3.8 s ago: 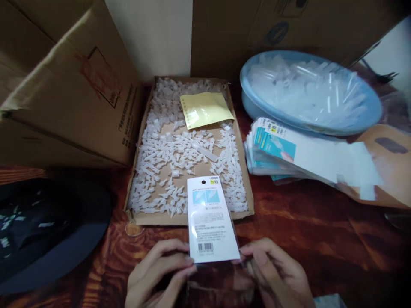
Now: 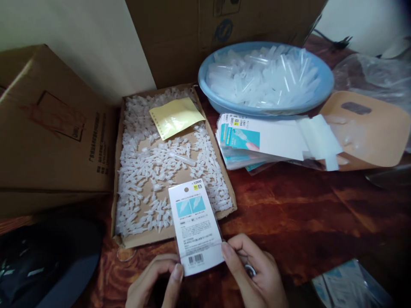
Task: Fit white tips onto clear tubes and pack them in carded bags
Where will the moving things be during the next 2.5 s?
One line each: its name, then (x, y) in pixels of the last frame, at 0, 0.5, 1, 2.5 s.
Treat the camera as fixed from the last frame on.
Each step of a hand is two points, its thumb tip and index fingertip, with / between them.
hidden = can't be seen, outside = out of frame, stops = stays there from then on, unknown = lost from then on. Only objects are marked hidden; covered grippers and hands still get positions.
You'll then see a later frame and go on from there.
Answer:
right hand: (223, 246)/(227, 267) (224, 243)/(228, 269) (224, 231)/(225, 261) (213, 239)/(228, 261)

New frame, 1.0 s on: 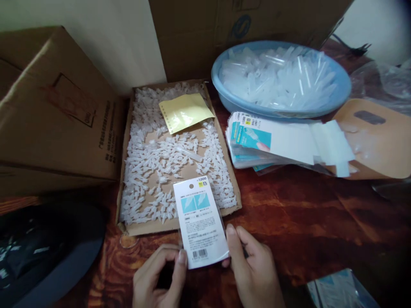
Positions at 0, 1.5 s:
right hand: (227, 227)/(226, 256) (217, 234)/(229, 256)

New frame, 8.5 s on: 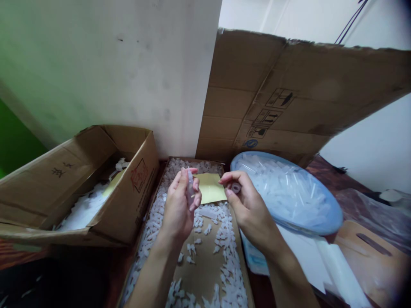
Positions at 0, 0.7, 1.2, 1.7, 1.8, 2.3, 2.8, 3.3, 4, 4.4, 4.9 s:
clear plastic tube: (190, 187) (191, 193) (180, 188) (172, 184) (170, 183) (163, 178) (169, 184) (185, 193) (207, 191) (211, 194) (220, 198)
clear plastic tube: (235, 187) (236, 187) hidden hidden hidden (202, 228) (195, 256) stops
small white tip: hidden hidden hidden hidden (196, 209) (201, 213) (220, 200) (223, 193) (227, 188) (223, 190) (231, 196)
left hand: (189, 166)/(197, 171) (200, 174)/(192, 181) (189, 172)/(177, 178) (178, 170)/(171, 176) (174, 168)/(169, 174) (167, 163)/(169, 157) (172, 165)/(172, 170) (192, 173)/(191, 178) (224, 195)/(213, 177) (227, 198)/(218, 185) (231, 202)/(224, 192)
right hand: (224, 185)/(221, 181) (222, 188)/(231, 185) (208, 212)/(208, 212) unknown

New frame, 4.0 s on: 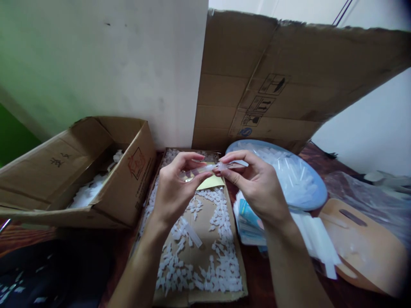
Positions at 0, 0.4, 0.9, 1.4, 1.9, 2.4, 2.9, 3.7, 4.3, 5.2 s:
carded bag with white and teal insert: (295, 229) (295, 229) (295, 229) (295, 229) (295, 229) (295, 229) (295, 229) (295, 229) (251, 196) (224, 168)
clear plastic tube: (199, 172) (203, 175) (212, 178) (206, 175) (212, 178) (219, 180) (224, 181) (278, 169) hidden (249, 157)
small white tip: (218, 168) (215, 170) (222, 176) (214, 174) (219, 177) (228, 178) (235, 170) hidden hidden hidden
white adhesive backing strip: hidden hidden hidden hidden hidden hidden hidden hidden (285, 216) (255, 144)
left hand: (215, 174)/(205, 159) (218, 177)/(210, 166) (221, 180)/(215, 171) (218, 177)/(213, 171) (221, 181)/(218, 174) (226, 183)/(222, 171) (230, 191)/(219, 202) (249, 196)/(233, 181) (222, 183)/(215, 178) (207, 168)/(203, 156)
right hand: (218, 170)/(222, 163) (216, 172)/(216, 168) (219, 167)/(223, 184) (213, 172)/(212, 165) (218, 168)/(215, 168) (222, 162)/(220, 169) (231, 174)/(214, 172) (278, 143)/(262, 144) unknown

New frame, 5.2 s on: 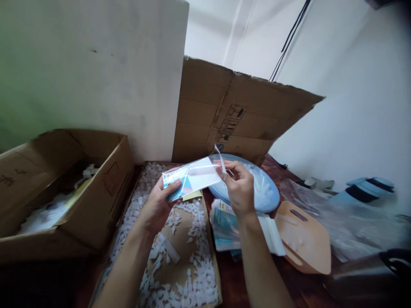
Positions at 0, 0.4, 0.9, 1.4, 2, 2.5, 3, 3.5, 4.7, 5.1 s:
carded bag with white and teal insert: (191, 179) (183, 180) (173, 179) (175, 176) (185, 181) (183, 180) (176, 169) (188, 157) (200, 237) (199, 237)
clear plastic tube: (217, 169) (199, 177) (183, 175) (181, 173) (180, 186) (176, 188) (178, 174) hidden hidden hidden
clear tube with white tip: hidden hidden hidden hidden (202, 170) (180, 175) (173, 165) hidden hidden hidden
white adhesive backing strip: (221, 159) (216, 167) (203, 159) (203, 158) (215, 171) (209, 168) (198, 140) (217, 142) (185, 187) (183, 190)
left hand: (183, 180)/(181, 170) (182, 179)/(179, 170) (171, 173)/(169, 165) (171, 173)/(166, 165) (163, 164)/(171, 164) (161, 164)/(171, 167) (152, 162)/(165, 159) (176, 172)/(178, 161) (183, 190)/(189, 185) (180, 188)/(185, 186)
right hand: (217, 167)/(219, 168) (219, 174)/(209, 173) unknown

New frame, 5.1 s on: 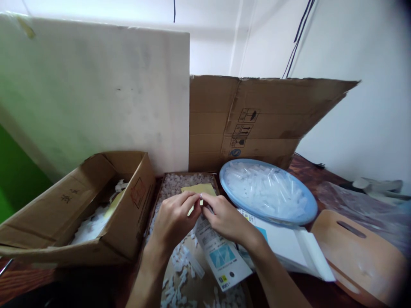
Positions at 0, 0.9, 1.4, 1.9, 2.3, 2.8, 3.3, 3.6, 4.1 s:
carded bag with white and teal insert: (222, 252) (218, 246) (218, 230) (215, 223) (221, 226) (221, 230) (222, 232) (213, 216) (214, 218)
white adhesive backing strip: (201, 202) (194, 200) (184, 189) (177, 184) (107, 182) hidden hidden hidden hidden
left hand: (198, 201)/(202, 198) (194, 193)/(194, 197) (176, 186)/(177, 187) (166, 178)/(168, 179) (109, 180)/(105, 175) (91, 181)/(97, 178) (67, 178)/(87, 175) (162, 187)/(166, 183) (202, 190)/(198, 183)
right hand: (202, 205)/(197, 211) (198, 203)/(188, 205) (206, 194)/(195, 194) (213, 187)/(202, 183) (215, 185)/(206, 182) (211, 188)/(200, 187) (210, 189)/(200, 188) (213, 181)/(207, 178) (210, 185)/(204, 182)

